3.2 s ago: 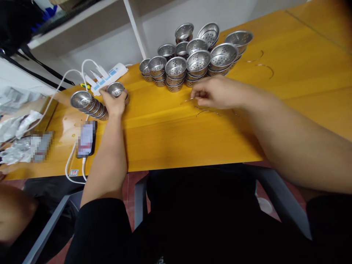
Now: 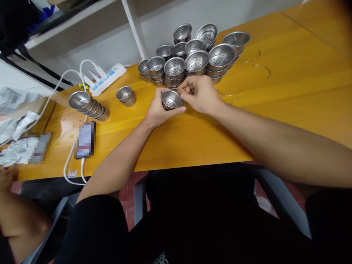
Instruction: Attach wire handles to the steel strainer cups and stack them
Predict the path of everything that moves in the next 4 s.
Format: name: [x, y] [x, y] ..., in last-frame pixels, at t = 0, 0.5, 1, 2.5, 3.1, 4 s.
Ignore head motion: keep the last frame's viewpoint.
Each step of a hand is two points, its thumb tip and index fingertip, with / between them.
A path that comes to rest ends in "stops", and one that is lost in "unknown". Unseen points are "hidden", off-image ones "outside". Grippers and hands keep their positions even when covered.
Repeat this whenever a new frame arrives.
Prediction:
perforated steel strainer cup: [171, 100] [171, 100] [168, 100] [167, 98] [164, 96] [155, 91]
left hand: [183, 112]/[170, 92] [184, 110]/[169, 92] [175, 110]/[171, 93] [177, 108]/[166, 89] [172, 107]/[162, 87] [162, 97]/[147, 87]
right hand: [172, 92]/[176, 95] [172, 96]/[177, 96] [173, 103]/[176, 98] [173, 106]/[169, 102] [177, 105]/[168, 96] [172, 107]/[165, 89]

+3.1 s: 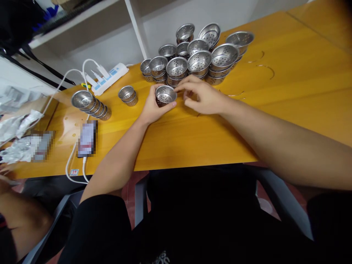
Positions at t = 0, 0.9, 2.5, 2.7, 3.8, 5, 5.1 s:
perforated steel strainer cup: [166, 96] [157, 90] [168, 83] stops
perforated steel strainer cup: [127, 93] [127, 93] [127, 93] [127, 93] [129, 89] [134, 88] [133, 88]
thin curved wire handle: hidden hidden [208, 109] [207, 109] [198, 108] [185, 95] [184, 92]
left hand: [174, 107]/[164, 87] [164, 97]/[149, 86] [162, 98]/[162, 94] [162, 98]/[163, 94] [137, 93]/[126, 85] [149, 88]/[132, 85] [147, 85]/[130, 85]
right hand: [179, 105]/[170, 95] [174, 106]/[167, 89] [214, 109]/[213, 105] [210, 111]/[210, 110] [201, 116]/[207, 114] [185, 95]/[184, 99] [184, 93]/[183, 96]

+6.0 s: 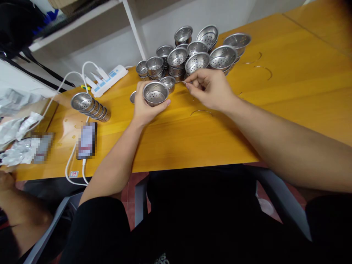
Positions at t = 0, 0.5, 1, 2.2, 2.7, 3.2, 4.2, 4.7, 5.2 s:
perforated steel strainer cup: [155, 94] [166, 98] [171, 101] [171, 102] [170, 99] [168, 96] [159, 84] [165, 91] [163, 87]
thin curved wire handle: [180, 81] [176, 87] [176, 93] [175, 101] hidden hidden hidden hidden hidden
left hand: [168, 105]/[154, 84] [177, 113]/[163, 89] [185, 112]/[169, 92] [182, 115]/[173, 96] [181, 112]/[169, 90] [176, 110]/[166, 88] [165, 93]/[151, 74] [170, 99]/[160, 83] [163, 96]/[155, 90]
right hand: [180, 88]/[184, 88] [173, 94]/[178, 92] [172, 98]/[178, 96] [172, 108]/[180, 101] [170, 102]/[175, 97] [174, 107]/[170, 103] [172, 110]/[161, 92] [171, 107]/[166, 89] [171, 108]/[164, 92]

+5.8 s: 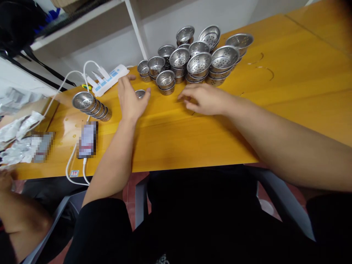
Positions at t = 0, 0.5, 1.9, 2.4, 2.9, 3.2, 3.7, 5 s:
perforated steel strainer cup: [140, 95] [143, 86] [163, 96] [172, 100] [172, 100] [172, 101] [171, 101] [168, 98]
thin curved wire handle: [195, 113] [197, 111] [178, 83] [176, 92] [176, 93] [175, 95] [176, 101] hidden
left hand: [153, 92]/[135, 81] [158, 96]/[137, 80] [172, 107]/[162, 86] [183, 114]/[170, 91] [185, 111]/[170, 92] [184, 109]/[172, 94] [183, 112]/[174, 95] [177, 110]/[168, 92]
right hand: [182, 104]/[175, 102] [206, 113]/[205, 113] [176, 89]/[179, 89] [175, 96]/[174, 96] [175, 96]/[175, 96] [168, 94]/[174, 94] [174, 107]/[180, 101] [173, 106]/[174, 100]

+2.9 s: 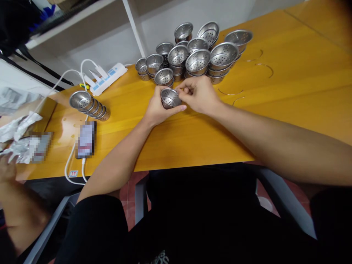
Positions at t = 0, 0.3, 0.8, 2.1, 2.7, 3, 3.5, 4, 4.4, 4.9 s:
perforated steel strainer cup: [171, 98] [170, 99] [170, 99] [167, 96] [169, 97] [163, 92] [144, 78] [144, 80] [160, 83] [159, 83]
thin curved wire handle: [175, 92] [173, 94] [174, 99] hidden hidden hidden hidden hidden hidden hidden
left hand: [184, 110]/[169, 90] [183, 107]/[170, 92] [182, 111]/[173, 93] [176, 109]/[167, 90] [174, 111]/[168, 87] [171, 103]/[161, 82] [150, 83]/[143, 77] [149, 81]/[144, 81] [167, 93]/[156, 78] [167, 92]/[157, 81]
right hand: [174, 94]/[174, 95] [167, 92]/[173, 93] [173, 106]/[178, 99] [172, 105]/[172, 99] [175, 108]/[166, 101] [175, 98]/[172, 86] [170, 108]/[165, 77] [172, 105]/[168, 73] [169, 108]/[163, 81] [169, 108]/[161, 78]

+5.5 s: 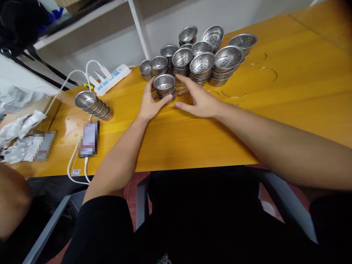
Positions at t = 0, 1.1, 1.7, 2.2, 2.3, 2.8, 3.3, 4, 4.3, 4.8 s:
perforated steel strainer cup: [164, 84] [166, 74] stops
tall stack of steel strainer cups: [94, 106] [94, 106] [100, 98] [120, 85] [117, 84] [118, 84] [137, 90] [132, 82] [156, 97] [145, 94]
left hand: [171, 98]/[158, 79] [167, 96]/[163, 95] [104, 99]/[66, 81] [131, 89]/[108, 77] [134, 89]/[111, 72] [149, 85]/[126, 64] [151, 92]/[135, 82] [145, 88]/[128, 75] [166, 106]/[156, 88] [155, 99]/[143, 86]
right hand: [172, 108]/[168, 78] [174, 113]/[166, 99] [175, 112]/[169, 103] [175, 111]/[170, 102] [175, 111]/[170, 102] [175, 111]/[170, 103] [175, 111]/[171, 105] stops

